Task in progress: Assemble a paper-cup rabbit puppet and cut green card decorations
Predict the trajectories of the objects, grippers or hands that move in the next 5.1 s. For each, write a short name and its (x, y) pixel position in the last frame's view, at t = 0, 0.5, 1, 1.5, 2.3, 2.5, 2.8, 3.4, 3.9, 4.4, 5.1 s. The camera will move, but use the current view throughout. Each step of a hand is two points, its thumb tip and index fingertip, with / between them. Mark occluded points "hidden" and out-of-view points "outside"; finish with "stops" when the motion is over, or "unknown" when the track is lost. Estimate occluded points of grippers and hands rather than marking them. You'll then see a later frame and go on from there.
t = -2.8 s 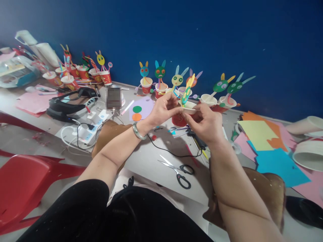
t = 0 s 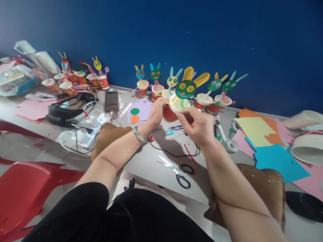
red paper-cup rabbit puppet with green face and yellow ears: (179, 104) (180, 106) (185, 114) (189, 115) (190, 114) (191, 112) (191, 112) (192, 115) (193, 118) (192, 115) (192, 114)
right hand: (176, 113)/(179, 115) (187, 106)/(195, 104) (180, 112)/(187, 109) (186, 112)/(191, 109) (185, 111)/(192, 111) (185, 110)/(193, 110) (185, 110)/(193, 108) (183, 112)/(189, 108) (183, 112)/(187, 108) (183, 112)/(187, 107) (183, 110)/(190, 106)

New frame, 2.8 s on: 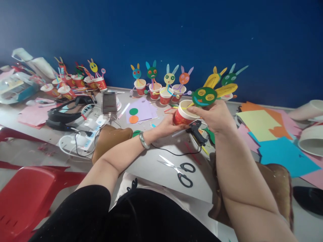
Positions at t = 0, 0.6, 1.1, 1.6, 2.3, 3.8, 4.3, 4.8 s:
red paper-cup rabbit puppet with green face and yellow ears: (189, 110) (190, 112) (191, 115) (191, 112) (191, 112) (192, 113) (192, 116) (195, 123)
left hand: (192, 127)/(189, 115) (196, 129)/(192, 118) (196, 131)/(190, 113) (196, 130)/(192, 118) (194, 130)/(192, 118) (184, 110)/(181, 112) (184, 115)/(183, 115) (186, 122)/(182, 120)
right hand: (182, 108)/(191, 105) (181, 110)/(187, 105) (181, 110)/(185, 106) (180, 110)/(184, 104) (181, 108)/(188, 103) (181, 107)/(190, 105) (180, 113)/(189, 109) (183, 120)/(187, 114)

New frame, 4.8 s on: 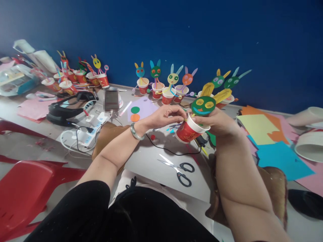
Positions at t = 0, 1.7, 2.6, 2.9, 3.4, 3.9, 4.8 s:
red paper-cup rabbit puppet with green face and yellow ears: (197, 123) (194, 117) (187, 109) (185, 109) (180, 104) (182, 103) (185, 104)
left hand: (189, 122)/(185, 120) (192, 123)/(196, 108) (191, 121)/(189, 99) (191, 118)/(187, 104) (185, 104)/(180, 101) (186, 117)/(188, 97) (188, 117)/(185, 101)
right hand: (186, 120)/(190, 115) (183, 113)/(194, 110) (183, 108)/(188, 102) (182, 108)/(188, 106) (178, 114)/(189, 99) (183, 114)/(191, 98) (184, 114)/(190, 101)

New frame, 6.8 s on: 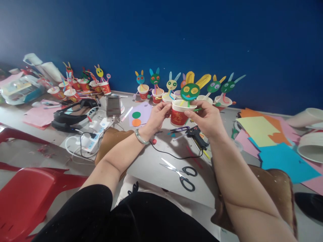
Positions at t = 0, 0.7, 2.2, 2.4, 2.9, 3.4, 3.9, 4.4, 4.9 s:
left hand: (174, 100)/(169, 107) (170, 103)/(165, 106) (177, 103)/(172, 107) (173, 103)/(171, 107) (174, 100)/(169, 109) (179, 106)/(174, 106) (180, 105)/(173, 109) (176, 109)/(167, 107) (173, 105)/(165, 106)
right hand: (181, 112)/(188, 105) (182, 112)/(187, 104) (191, 102)/(194, 104) (190, 102)/(194, 104) (190, 102)/(193, 105) (190, 101)/(196, 106) (193, 99)/(197, 104) (190, 103)/(192, 105) (187, 104)/(189, 105)

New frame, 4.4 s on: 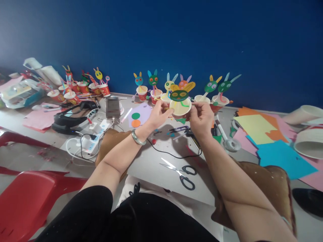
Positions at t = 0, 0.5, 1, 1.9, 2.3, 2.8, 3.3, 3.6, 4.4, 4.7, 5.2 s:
red paper-cup rabbit puppet with green face and yellow ears: (180, 106) (178, 107) (178, 107) (174, 109) stops
left hand: (175, 109)/(166, 107) (171, 105)/(163, 106) (175, 105)/(167, 106) (170, 113)/(169, 115) (168, 111)/(166, 114) stops
right hand: (187, 103)/(189, 105) (185, 104)/(186, 105) (186, 103)/(187, 105) (183, 106)/(184, 108) (182, 106)/(183, 108) (183, 107)/(182, 108) (184, 106)/(184, 107) (184, 107)/(184, 108) (181, 107)/(185, 111) stops

